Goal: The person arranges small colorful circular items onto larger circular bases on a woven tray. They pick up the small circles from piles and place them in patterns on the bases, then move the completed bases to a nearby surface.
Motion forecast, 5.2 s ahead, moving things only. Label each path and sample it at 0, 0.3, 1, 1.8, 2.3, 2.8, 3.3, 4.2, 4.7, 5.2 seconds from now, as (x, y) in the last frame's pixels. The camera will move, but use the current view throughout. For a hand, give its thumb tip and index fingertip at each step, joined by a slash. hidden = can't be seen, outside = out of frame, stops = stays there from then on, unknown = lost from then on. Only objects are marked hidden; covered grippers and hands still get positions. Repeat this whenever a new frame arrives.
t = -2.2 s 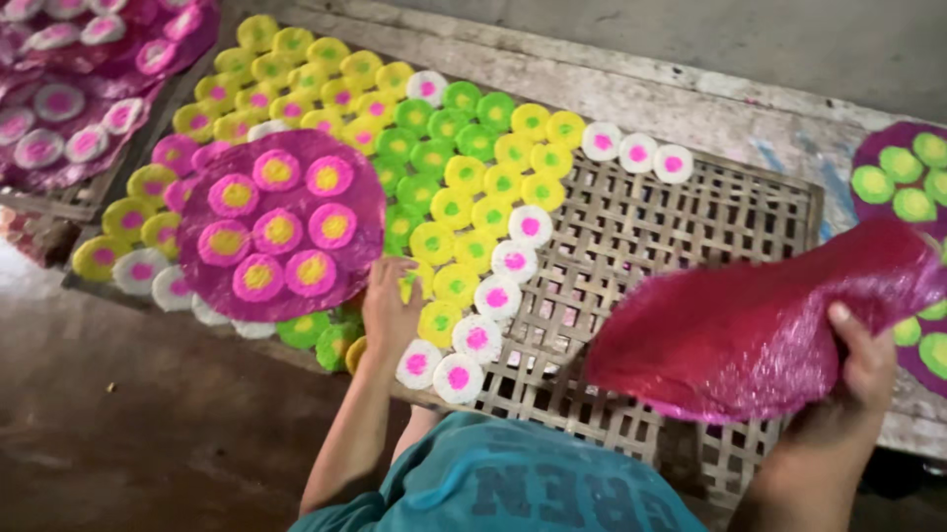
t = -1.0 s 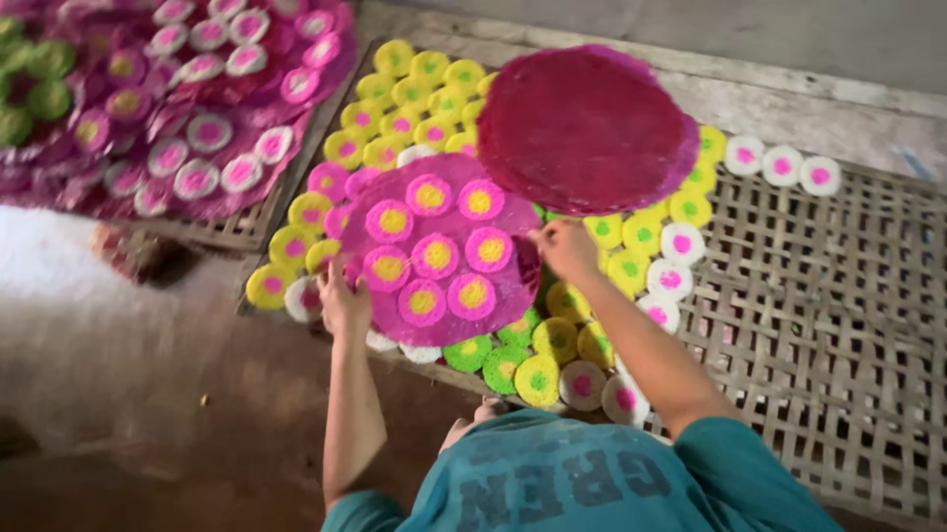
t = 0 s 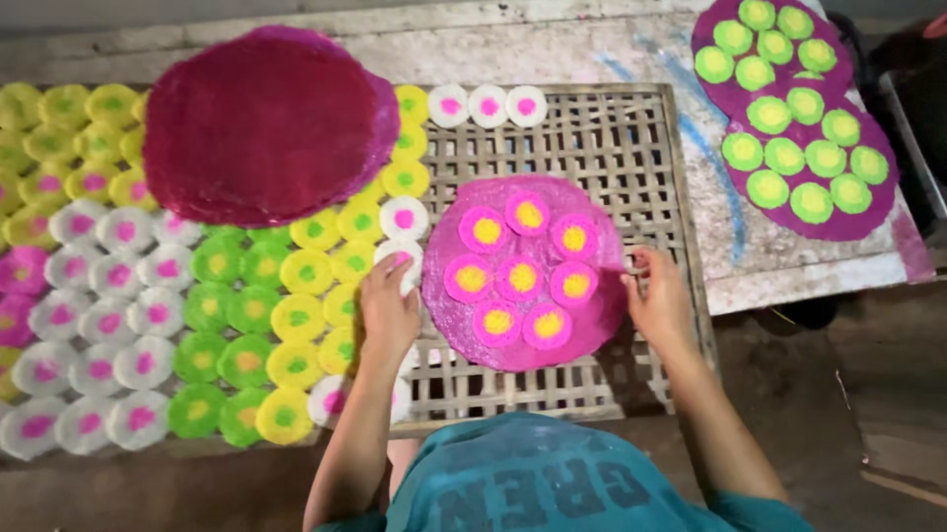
pink disc with yellow center: (528, 214) (555, 204) (589, 125) (569, 126) stops
pink disc with yellow center: (484, 231) (496, 229) (514, 226) (583, 154) (626, 103) (606, 121) stops
pink disc with yellow center: (574, 238) (574, 238) (574, 238) (574, 238) (597, 240) (626, 216) (655, 98) (641, 117) stops
pink disc with yellow center: (469, 278) (469, 278) (469, 278) (469, 278) (469, 278) (469, 278) (478, 279) (475, 179) (458, 160) (443, 160)
pink disc with yellow center: (519, 276) (519, 276) (519, 276) (519, 276) (519, 276) (519, 276) (519, 276) (519, 276) (519, 276) (509, 309)
pink disc with yellow center: (497, 322) (497, 322) (497, 322) (497, 322) (497, 322) (497, 322) (497, 322) (497, 322) (505, 343) (494, 360)
left hand: (416, 289)/(415, 260) (524, 226)/(515, 205) (506, 228)/(497, 209) (597, 157)/(581, 133) (590, 234)/(584, 206) (643, 205)/(623, 191) (491, 263)/(484, 235) (494, 290)/(487, 261) (490, 335)/(487, 305) (490, 366)/(488, 345)
right hand: (619, 275)/(631, 252) (564, 236)/(566, 222) (601, 119)/(605, 112) (590, 152)/(581, 146) (628, 99)/(639, 85) (635, 201)/(622, 193) (666, 95)/(668, 78) (485, 174)/(479, 164) (479, 185)/(478, 163) (522, 330)/(507, 311)

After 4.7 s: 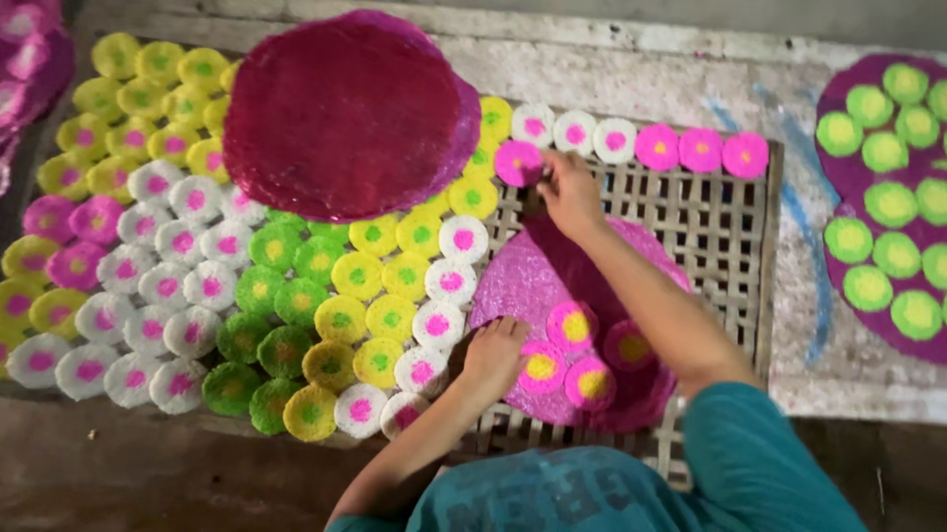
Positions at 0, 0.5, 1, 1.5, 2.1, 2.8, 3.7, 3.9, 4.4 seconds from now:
pink disc with yellow center: (573, 327) (547, 331) (562, 196) (543, 170) (555, 171) stops
pink disc with yellow center: (539, 366) (525, 385) (484, 318) (489, 225) (581, 166) (595, 177) stops
pink disc with yellow center: (630, 347) (630, 347) (630, 347) (630, 347) (630, 347) (597, 334) (623, 173) (623, 173) (630, 170)
pink disc with yellow center: (590, 384) (590, 384) (590, 384) (590, 384) (590, 384) (569, 381) (536, 326) (534, 319) (610, 216)
left hand: (526, 361)/(528, 330) (522, 396)/(524, 375) (482, 320)/(479, 303) (502, 229)/(493, 214) (570, 220)/(570, 200) (591, 390)/(594, 360) (566, 330)/(560, 312) (562, 318)/(556, 301) (626, 304)/(619, 266)
right hand: (538, 199)/(541, 174) (561, 365)/(549, 343) (570, 199)/(565, 191) (540, 190)/(544, 188) (589, 169)/(596, 152) (628, 360)/(617, 333) (633, 173)/(639, 161) (631, 169)/(649, 156) (642, 207)/(637, 194)

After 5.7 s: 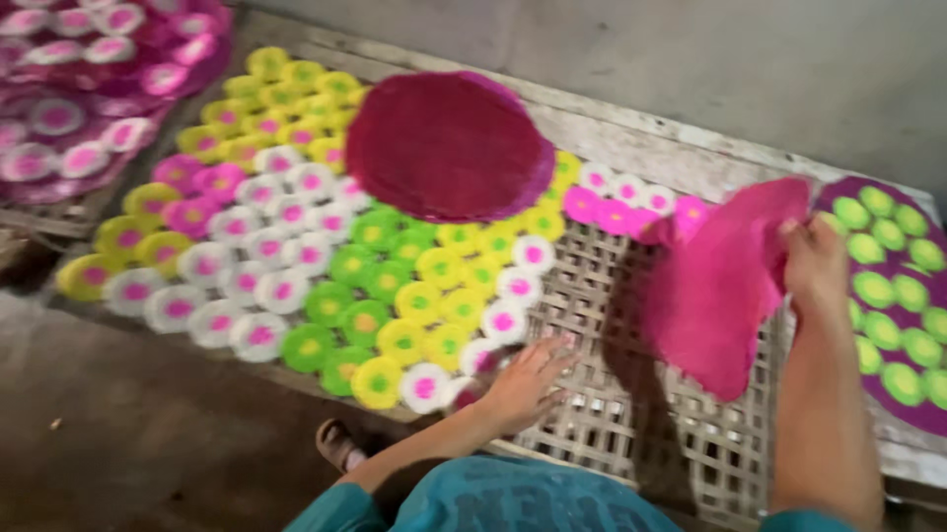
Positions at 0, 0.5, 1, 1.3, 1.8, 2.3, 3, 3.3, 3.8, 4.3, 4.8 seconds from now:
pink round plastic sheet: (722, 284) (478, 149) (430, 131) stops
green disc with yellow center: hidden outside outside outside outside outside outside outside (27, 158) outside outside
green disc with yellow center: hidden outside outside outside outside outside outside (37, 106) (61, 126) outside outside
left hand: (568, 396)/(578, 356) (62, 465)/(47, 437) outside outside outside outside outside outside outside outside outside
right hand: (775, 229)/(778, 240) (434, 164)/(434, 147) (310, 149)/(322, 143) (153, 128)/(163, 127) (36, 78)/(60, 82) (67, 121)/(85, 116) outside outside outside outside outside

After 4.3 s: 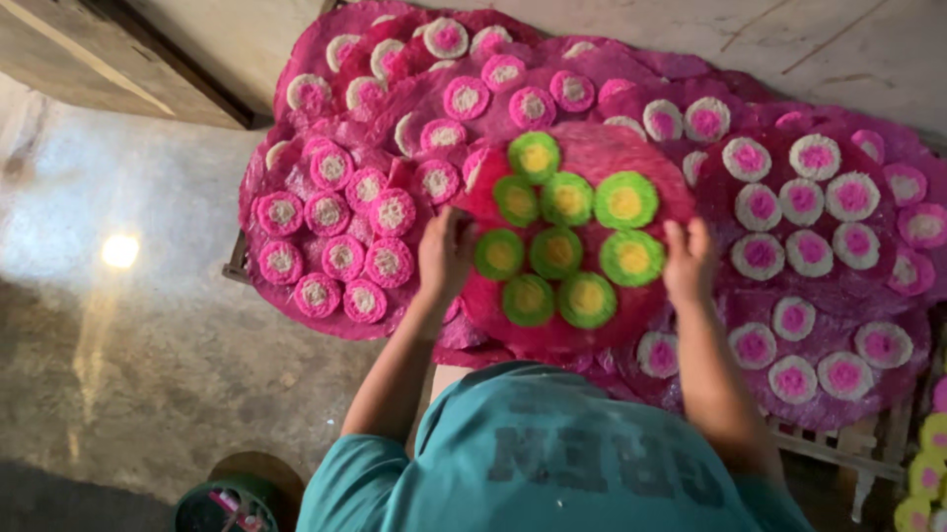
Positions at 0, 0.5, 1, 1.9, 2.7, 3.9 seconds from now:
dark red sheet with green discs: (571, 239) (540, 228) (567, 232) outside outside outside
green disc with yellow center: (632, 259) (603, 243) (616, 250) outside outside outside
green disc with yellow center: (626, 201) (598, 191) (613, 184) outside outside outside
left hand: (475, 226)/(466, 213) (449, 213)/(438, 207) (503, 189)/(502, 185) outside outside outside
right hand: (671, 224)/(676, 226) (632, 238)/(650, 235) (692, 252)/(707, 239) outside outside outside

